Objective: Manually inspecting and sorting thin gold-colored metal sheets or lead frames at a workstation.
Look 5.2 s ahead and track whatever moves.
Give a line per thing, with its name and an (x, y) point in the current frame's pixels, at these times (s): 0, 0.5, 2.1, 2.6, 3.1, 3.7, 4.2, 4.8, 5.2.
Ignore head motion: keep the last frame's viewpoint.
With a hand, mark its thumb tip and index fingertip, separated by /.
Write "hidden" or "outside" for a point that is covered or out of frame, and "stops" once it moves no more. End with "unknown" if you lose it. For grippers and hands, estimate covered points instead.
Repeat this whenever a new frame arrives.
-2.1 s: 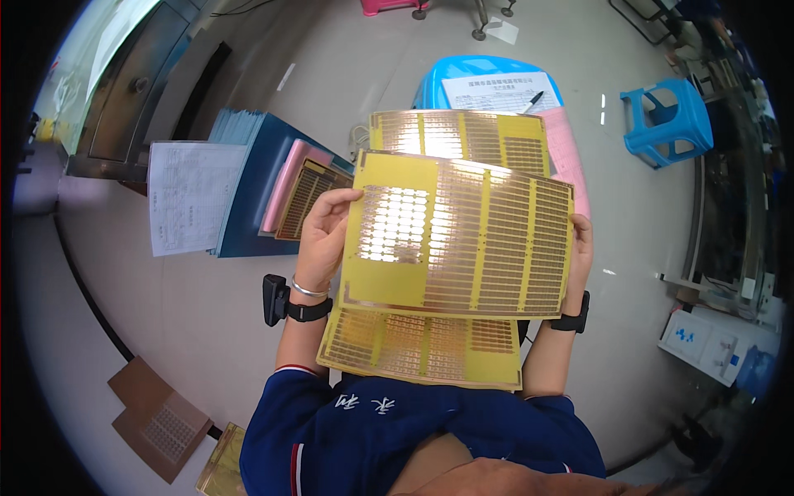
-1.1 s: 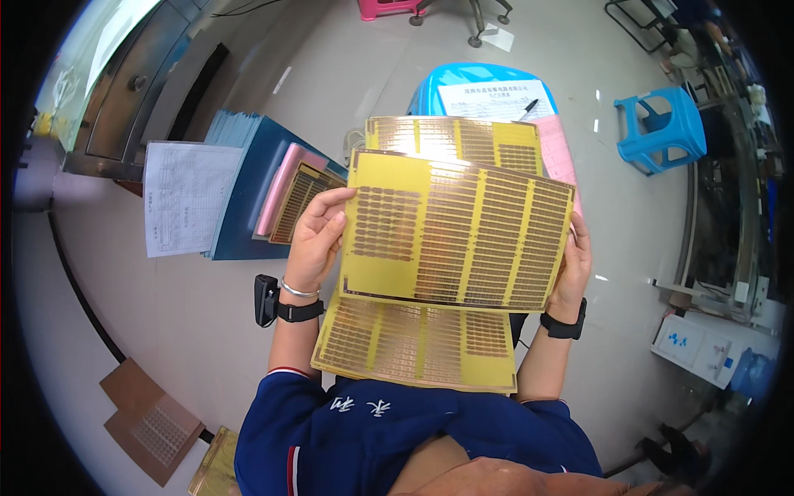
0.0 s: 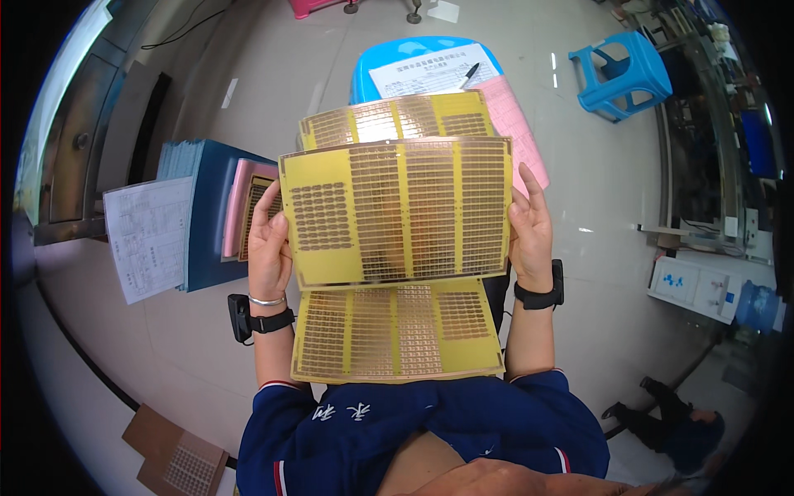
gold and yellow patterned sheet: (397, 212) (401, 318) (409, 335) stops
gold and yellow patterned sheet: (397, 120) (397, 120) (406, 157) (409, 167) (400, 178) (409, 178) (416, 180) (409, 184) (404, 185)
left hand: (283, 214)/(283, 186) (292, 267)/(307, 248) (318, 195)/(325, 195) (314, 199)/(323, 195) (297, 218)/(311, 222) (310, 226)/(316, 229) (303, 227)/(311, 228) (285, 224)/(296, 229) (280, 226)/(290, 233)
right hand: (513, 204)/(514, 171) (508, 297)/(491, 275) (510, 195)/(509, 170) (516, 191)/(504, 177) (523, 198)/(510, 183) (538, 203)/(523, 185) (549, 211)/(534, 191) (545, 220)/(529, 201) (536, 218)/(525, 199)

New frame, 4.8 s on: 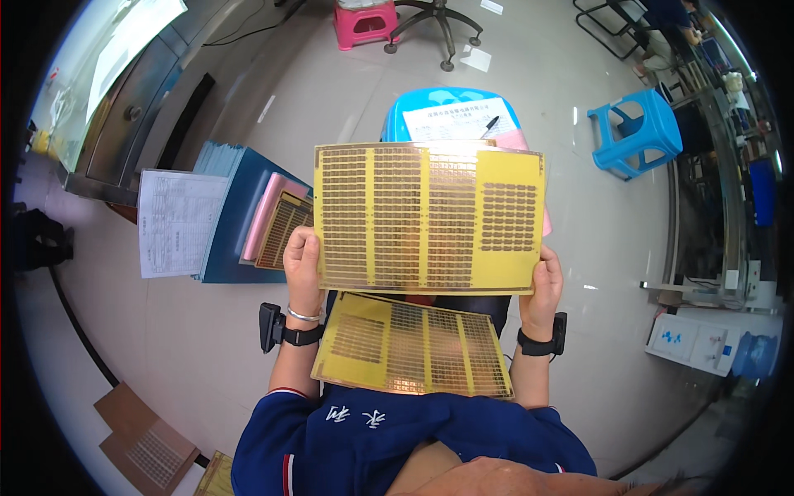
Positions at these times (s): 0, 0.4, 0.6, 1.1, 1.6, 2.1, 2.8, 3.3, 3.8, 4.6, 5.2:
gold and yellow patterned sheet: (428, 217) (424, 217) (421, 218) (426, 212) (429, 255) (435, 251) (433, 247) (436, 248) (430, 254) (408, 345) (408, 345)
gold and yellow patterned sheet: hidden hidden hidden hidden (421, 162) (421, 162) (421, 162) (421, 162) (421, 162) (421, 162) (421, 195)
left hand: (312, 236)/(322, 242) (309, 236)/(317, 245) (305, 237)/(316, 244) (321, 243)/(327, 242) (345, 245)/(340, 219) (350, 241)/(350, 212) (334, 235)/(340, 211) (337, 238)/(341, 213) (325, 234)/(331, 214) (313, 236)/(318, 232) (341, 226)/(344, 215)
right hand: (543, 262)/(531, 245) (536, 261)/(528, 243) (535, 257)/(526, 242) (537, 255)/(529, 239) (535, 247)/(538, 233) (539, 246)/(537, 224) (539, 249)/(544, 227) (541, 251)/(544, 228) (537, 252)/(536, 228) (532, 257)/(522, 248) (517, 238)/(525, 218)

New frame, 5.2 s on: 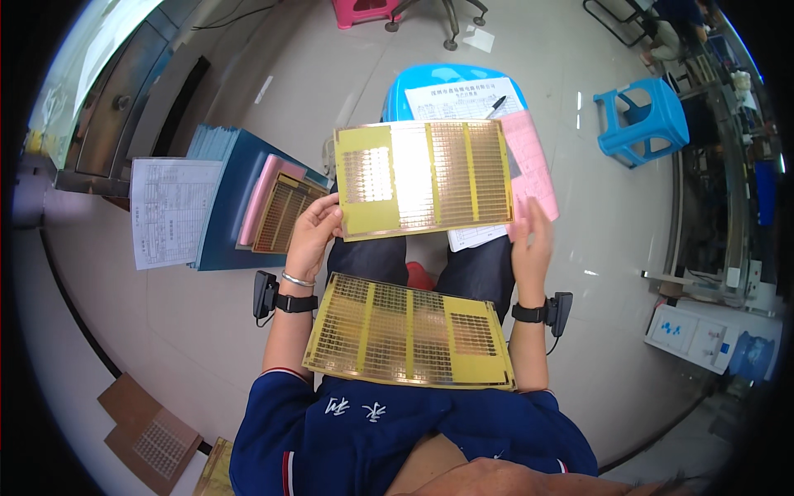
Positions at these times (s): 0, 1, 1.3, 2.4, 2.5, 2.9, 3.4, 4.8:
gold and yellow patterned sheet: (424, 176) (389, 143) (343, 118) (438, 201) (440, 200) (436, 201) (450, 194) (424, 235)
pink paper form: (528, 169) (554, 164) (488, 169) (483, 119) stops
left hand: (341, 208)/(344, 196) (302, 212)/(302, 203) (274, 212)/(273, 202) (329, 227)/(328, 219) (329, 226)/(329, 218) (328, 229)/(329, 218) (337, 230)/(336, 219) (314, 215)/(320, 199)
right hand: (523, 223)/(532, 203) (612, 215)/(607, 184) (561, 195)/(554, 173) (552, 231)/(541, 215) (552, 231)/(542, 215) (553, 229)/(542, 213) (554, 228)/(547, 217) (539, 234)/(532, 216)

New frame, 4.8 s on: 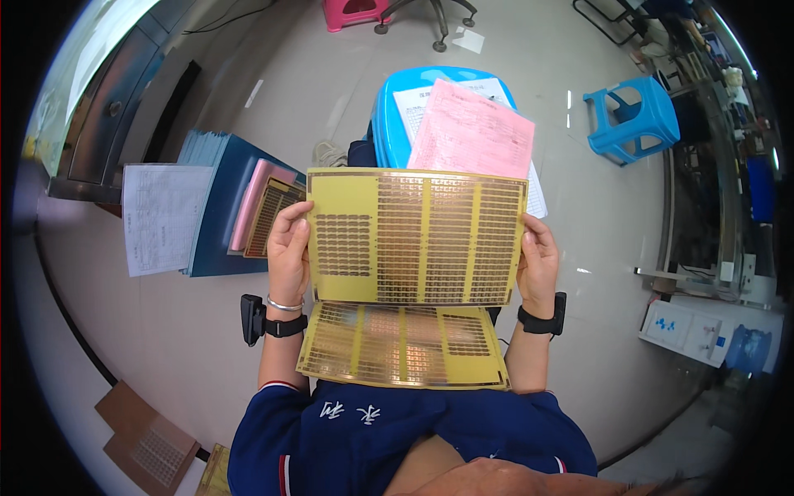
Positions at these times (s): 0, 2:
gold and yellow patterned sheet: (413, 238) (408, 328)
left hand: (303, 220)/(309, 205) (346, 302)/(353, 286)
right hand: (528, 234)/(521, 216) (480, 321)/(470, 308)

